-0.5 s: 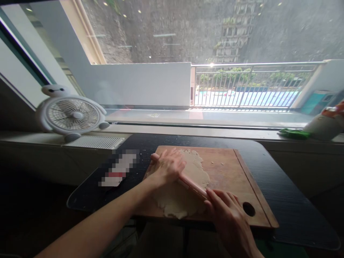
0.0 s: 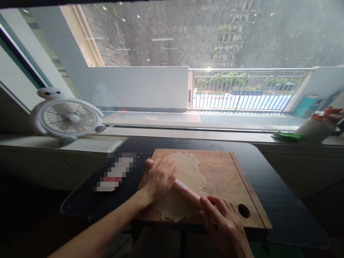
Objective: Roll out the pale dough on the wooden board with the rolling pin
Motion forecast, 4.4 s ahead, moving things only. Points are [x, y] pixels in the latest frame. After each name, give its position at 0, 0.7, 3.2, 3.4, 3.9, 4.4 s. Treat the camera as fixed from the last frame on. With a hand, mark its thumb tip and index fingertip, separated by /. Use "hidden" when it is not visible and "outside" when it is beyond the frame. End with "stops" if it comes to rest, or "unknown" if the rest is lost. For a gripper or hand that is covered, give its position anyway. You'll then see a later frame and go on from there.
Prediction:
wooden rolling pin: [181, 186] [154, 179] [168, 186] [179, 181] [227, 171] [226, 170]
pale dough sheet: [178, 187] [172, 190] [168, 184] [174, 186] [175, 184] hidden
left hand: [177, 171]/[180, 165] [142, 193]/[145, 180] [137, 198]/[150, 184] [153, 181]/[161, 170] [169, 158]/[163, 161] unknown
right hand: [207, 211]/[202, 198] [162, 154]/[164, 148] [184, 186]/[179, 177] [192, 188]/[187, 184] [232, 176]/[229, 169] [221, 171]/[217, 159]

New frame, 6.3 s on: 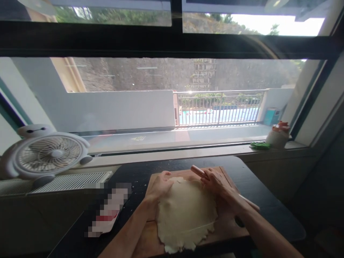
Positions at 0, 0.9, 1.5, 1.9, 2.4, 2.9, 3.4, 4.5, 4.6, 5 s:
wooden rolling pin: [221, 186] [205, 189] [204, 189] [204, 189] [202, 187] [210, 184] [214, 180] [201, 186] [203, 181] [201, 178]
pale dough sheet: [186, 211] [177, 206] [177, 208] [177, 207] [177, 208] [180, 210] [184, 199] [179, 208] [180, 206] [181, 206]
left hand: [172, 183]/[172, 178] [161, 181]/[162, 178] [159, 181]/[160, 179] [159, 182]/[160, 179] [159, 182]/[161, 179] [178, 182]/[174, 181] [180, 175]/[182, 179] [164, 185]/[164, 177] stops
right hand: [204, 180]/[202, 176] [178, 174]/[181, 168] [175, 175]/[179, 170] [175, 175]/[177, 171] [173, 174]/[175, 171] [200, 184]/[201, 184] [206, 181]/[204, 178] [172, 174]/[174, 170] [174, 170]/[177, 168] [172, 168]/[176, 169]

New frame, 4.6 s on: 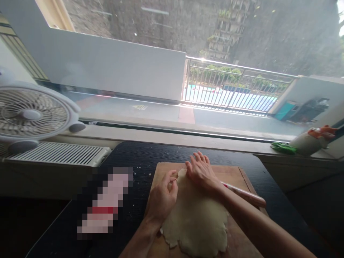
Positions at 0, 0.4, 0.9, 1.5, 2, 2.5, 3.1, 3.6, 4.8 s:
wooden rolling pin: [223, 186] [221, 182] [220, 178] [217, 187] [217, 180] [217, 179] [242, 196] [232, 184] [224, 181]
pale dough sheet: [193, 213] [195, 213] [194, 213] [193, 216] [194, 213] [193, 214] [196, 218] [196, 204] [197, 207]
left hand: [175, 183]/[175, 172] [174, 182]/[174, 171] [173, 183]/[174, 172] [174, 182]/[174, 172] [172, 182]/[172, 171] [173, 179]/[171, 168] [195, 178]/[191, 179] [181, 172]/[172, 158] [181, 174]/[175, 161]
right hand: [188, 165]/[189, 160] [186, 162]/[188, 161] [185, 164]/[187, 158] [178, 167]/[181, 160] [181, 160]/[184, 159] [186, 154]/[188, 157] [209, 179]/[209, 188] [195, 161]/[195, 163] [186, 160]/[189, 158]

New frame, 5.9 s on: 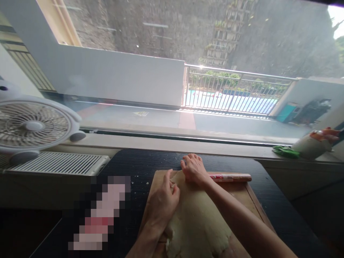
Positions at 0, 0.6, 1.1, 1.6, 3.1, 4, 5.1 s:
wooden rolling pin: [218, 178] [215, 173] [230, 187] [243, 194] [235, 193] stops
pale dough sheet: [197, 218] [196, 217] [195, 217] [202, 220] [202, 229] stops
left hand: [174, 186]/[171, 171] [174, 186]/[172, 171] [175, 177]/[170, 167] [181, 191]/[181, 186] [191, 177]/[190, 176] [174, 210]/[174, 212] [163, 214]/[164, 216]
right hand: [182, 161]/[184, 161] [182, 155]/[185, 156] [202, 176]/[202, 181] [217, 177]/[215, 184] [210, 174]/[209, 177] [207, 174]/[208, 174] [210, 174]/[211, 176]

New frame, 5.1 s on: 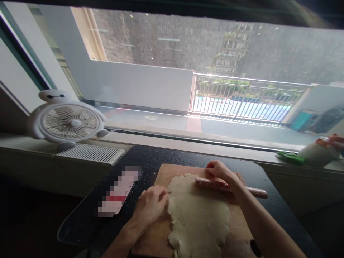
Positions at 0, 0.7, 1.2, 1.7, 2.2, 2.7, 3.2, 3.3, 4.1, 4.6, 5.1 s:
wooden rolling pin: [230, 187] [230, 187] [230, 187] [230, 187] [231, 188] [231, 190] [206, 201] [207, 200] [201, 195] [200, 200] [200, 190]
pale dough sheet: [198, 215] [198, 215] [198, 215] [198, 215] [198, 215] [198, 215] [198, 215] [198, 215] [195, 218] [193, 217] [192, 218]
left hand: [165, 195]/[166, 197] [164, 196]/[165, 200] [167, 193]/[167, 196] [170, 199]/[173, 197] [171, 201]/[176, 193] [168, 190]/[168, 192] [161, 204]/[166, 198] [164, 203]/[170, 193] [158, 216]/[166, 212] [161, 218]/[168, 213] [159, 212]/[166, 209]
right hand: [209, 170]/[209, 172] [180, 185]/[179, 188] [179, 190]/[173, 191] [181, 197]/[175, 199] [208, 169]/[205, 171] [203, 173]/[205, 181] [188, 187]/[191, 195] [194, 197]/[196, 205] [171, 180]/[175, 185] [165, 183]/[166, 173] [169, 173]/[170, 167]

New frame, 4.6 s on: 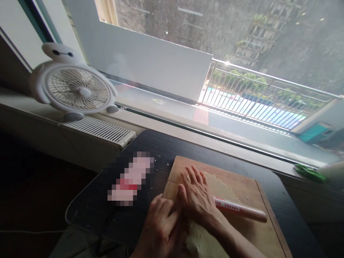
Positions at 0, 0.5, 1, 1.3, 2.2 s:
wooden rolling pin: [221, 204] [221, 194] [228, 201] [232, 205] [232, 211]
left hand: [179, 218]/[186, 213] [177, 211]/[184, 209] [183, 189]/[183, 192] [187, 187]/[186, 191] [187, 194]/[192, 187]
right hand: [183, 179]/[183, 168] [188, 168]/[187, 161] [210, 193]/[208, 189] [212, 193]/[211, 191] [213, 203]/[213, 202]

